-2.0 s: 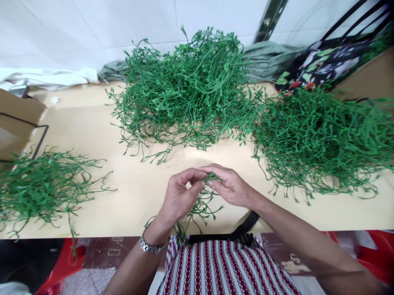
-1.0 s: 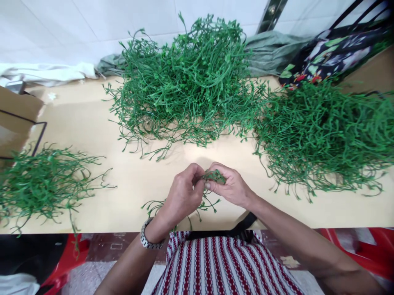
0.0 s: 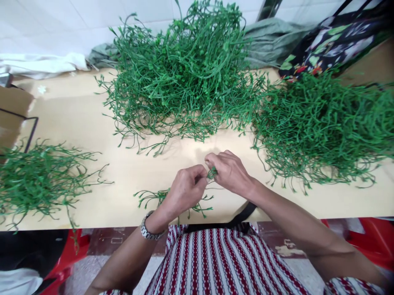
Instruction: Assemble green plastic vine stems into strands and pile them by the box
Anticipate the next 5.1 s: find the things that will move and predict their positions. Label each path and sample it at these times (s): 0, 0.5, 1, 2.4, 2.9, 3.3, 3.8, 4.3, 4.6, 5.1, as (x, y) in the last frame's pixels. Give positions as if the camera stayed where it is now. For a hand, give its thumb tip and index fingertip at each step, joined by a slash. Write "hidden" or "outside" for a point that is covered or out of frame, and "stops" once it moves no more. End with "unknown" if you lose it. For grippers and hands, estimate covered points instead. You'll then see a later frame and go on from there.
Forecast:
branched green plastic vine stem: (188, 202) (196, 192) (197, 187) (194, 181) (195, 180) (189, 180) (190, 177) (191, 175) (194, 182) (192, 196)
small bunch of green plastic sprigs: (212, 172) (246, 147) (223, 164) (227, 164) hidden hidden hidden hidden hidden hidden
left hand: (205, 180)/(205, 184) (209, 165)/(206, 169) (207, 161)/(205, 162) (191, 145)/(183, 146) (192, 148)/(188, 150) (191, 147)/(186, 147) (191, 146)/(188, 147) (174, 161)/(167, 146) (193, 172)/(192, 174) (196, 172)/(191, 177)
right hand: (212, 168)/(205, 165) (232, 146)/(228, 149) (222, 161)/(215, 160) (214, 168)/(218, 177) unknown

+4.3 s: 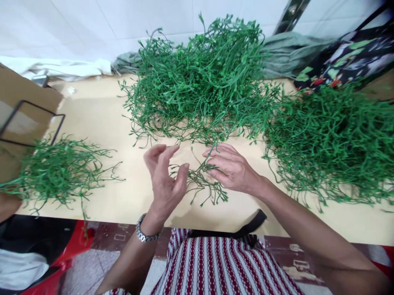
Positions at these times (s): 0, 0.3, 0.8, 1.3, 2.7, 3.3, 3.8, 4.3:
branched green plastic vine stem: (202, 179) (204, 186) (201, 200) (199, 200) (200, 198) (199, 201) (196, 201) (194, 233)
small bunch of green plastic sprigs: hidden hidden (211, 172) (216, 165) (220, 161) (220, 162) (217, 173) (240, 194)
left hand: (187, 164)/(182, 149) (204, 176)/(203, 178) (207, 176)/(202, 181) (210, 178)/(204, 182) (207, 183)/(203, 187) (209, 184)/(204, 188) (205, 183)/(200, 190) (190, 203)/(188, 214)
right hand: (209, 171)/(207, 168) (210, 173)/(205, 166) (207, 179)/(206, 176) (219, 163)/(215, 165) (221, 166)/(219, 169) (220, 161)/(224, 166) (225, 171)/(225, 178) (261, 184)/(256, 188)

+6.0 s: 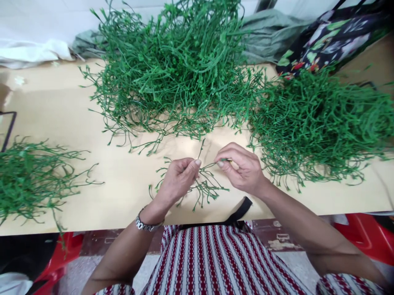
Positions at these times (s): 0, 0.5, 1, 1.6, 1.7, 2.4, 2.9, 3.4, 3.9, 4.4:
branched green plastic vine stem: (196, 182) (196, 184) (191, 183) (193, 185) (192, 187) (190, 190) (196, 184) (187, 187) (191, 186) (192, 186)
small bunch of green plastic sprigs: (224, 161) (217, 169) (217, 164) (217, 167) (216, 169) (241, 153) (213, 166) (249, 149) (211, 162) (220, 163)
left hand: (202, 160)/(198, 179) (207, 160)/(206, 174) (209, 164)/(208, 175) (207, 174)/(206, 180) (205, 176)/(204, 184) (183, 178)/(184, 186) (205, 164)/(205, 170) (185, 167)/(184, 172) (205, 153)/(203, 156) (200, 150)/(208, 156)
right hand: (221, 164)/(216, 166) (215, 169)/(209, 163) (216, 169)/(211, 166) (219, 165)/(214, 168) (220, 166)/(214, 171) (246, 150)/(241, 154) (204, 172)/(208, 174) (248, 150)/(251, 157) (198, 168)/(202, 173) (208, 168)/(216, 178)

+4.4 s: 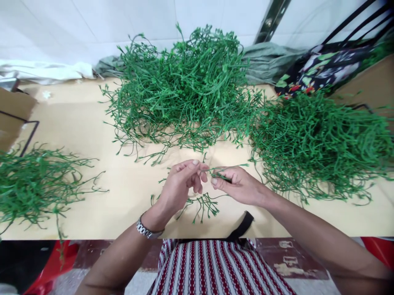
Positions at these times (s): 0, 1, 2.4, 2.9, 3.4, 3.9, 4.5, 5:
branched green plastic vine stem: (194, 198) (175, 199) (188, 198) (196, 197) (196, 200) (194, 203) (197, 200) (193, 208)
small bunch of green plastic sprigs: (222, 176) (219, 190) (268, 171) hidden hidden hidden hidden hidden
left hand: (203, 163)/(210, 169) (161, 147)/(154, 155) (184, 202)/(190, 198) (194, 199)/(203, 194) (200, 199)/(201, 202) (196, 192)/(200, 199) (201, 195)/(206, 199) (200, 198)/(201, 204)
right hand: (210, 181)/(218, 191) (205, 202)/(210, 214) (246, 171)/(246, 172) (215, 196)/(210, 202) (234, 204)/(214, 166) (202, 205)/(193, 174) (205, 200)/(204, 201) (205, 199)/(212, 205)

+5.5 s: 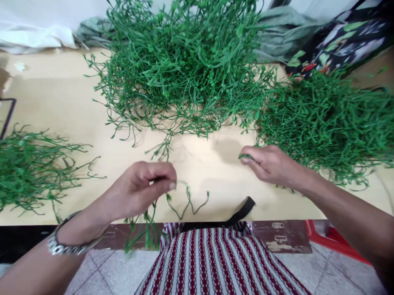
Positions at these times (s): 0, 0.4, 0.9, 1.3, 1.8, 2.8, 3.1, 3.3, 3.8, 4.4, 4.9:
branched green plastic vine stem: (148, 215) (193, 182) (199, 180) (200, 184) (196, 187) (188, 189) (181, 187) (183, 189) (182, 188) (156, 178) (184, 179)
small bunch of green plastic sprigs: (246, 157) (218, 165) (218, 167) (215, 171) (213, 172) (214, 171) (219, 168) (215, 168) (216, 170) (222, 187) hidden
left hand: (182, 186)/(177, 198) (210, 161)/(204, 165) (197, 164)/(198, 161) (202, 179)/(201, 183) (200, 181)/(203, 181) (196, 178)/(193, 184) (192, 181)/(190, 186) (195, 183)/(195, 184) (190, 179)/(192, 182) (169, 158)/(167, 169) (187, 153)/(187, 160)
right hand: (238, 164)/(241, 169) (201, 180)/(201, 166) (206, 171)/(212, 177) (203, 179)/(206, 183) (203, 177)/(200, 181) (203, 177)/(202, 183) (207, 175)/(207, 182) (202, 183)/(202, 179) (206, 177)/(213, 186) (207, 186)/(214, 196) unknown

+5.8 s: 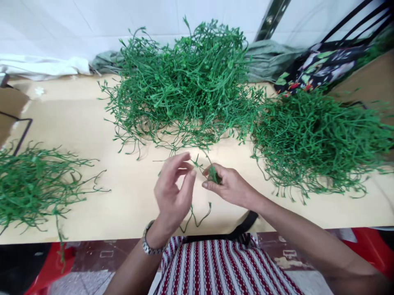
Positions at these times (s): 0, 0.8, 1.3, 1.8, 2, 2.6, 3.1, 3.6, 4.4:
branched green plastic vine stem: (197, 166) (167, 179) (174, 193) (158, 179) (159, 173) (108, 136) hidden hidden hidden
small bunch of green plastic sprigs: (213, 174) (209, 180) (206, 179) (198, 188) (198, 182) (211, 197) (227, 181) (226, 186) (218, 193)
left hand: (194, 175)/(191, 161) (185, 174)/(189, 161) (200, 182)/(202, 181) (192, 171)/(197, 168) (179, 162)/(180, 168) (139, 124)/(133, 132) unknown
right hand: (203, 184)/(203, 176) (206, 190)/(205, 201) (199, 189)/(204, 189) (190, 196)/(201, 208) (193, 189)/(196, 207) (206, 199)/(215, 220) (225, 195)/(214, 191) (220, 203)/(213, 194) (211, 211)/(209, 201)

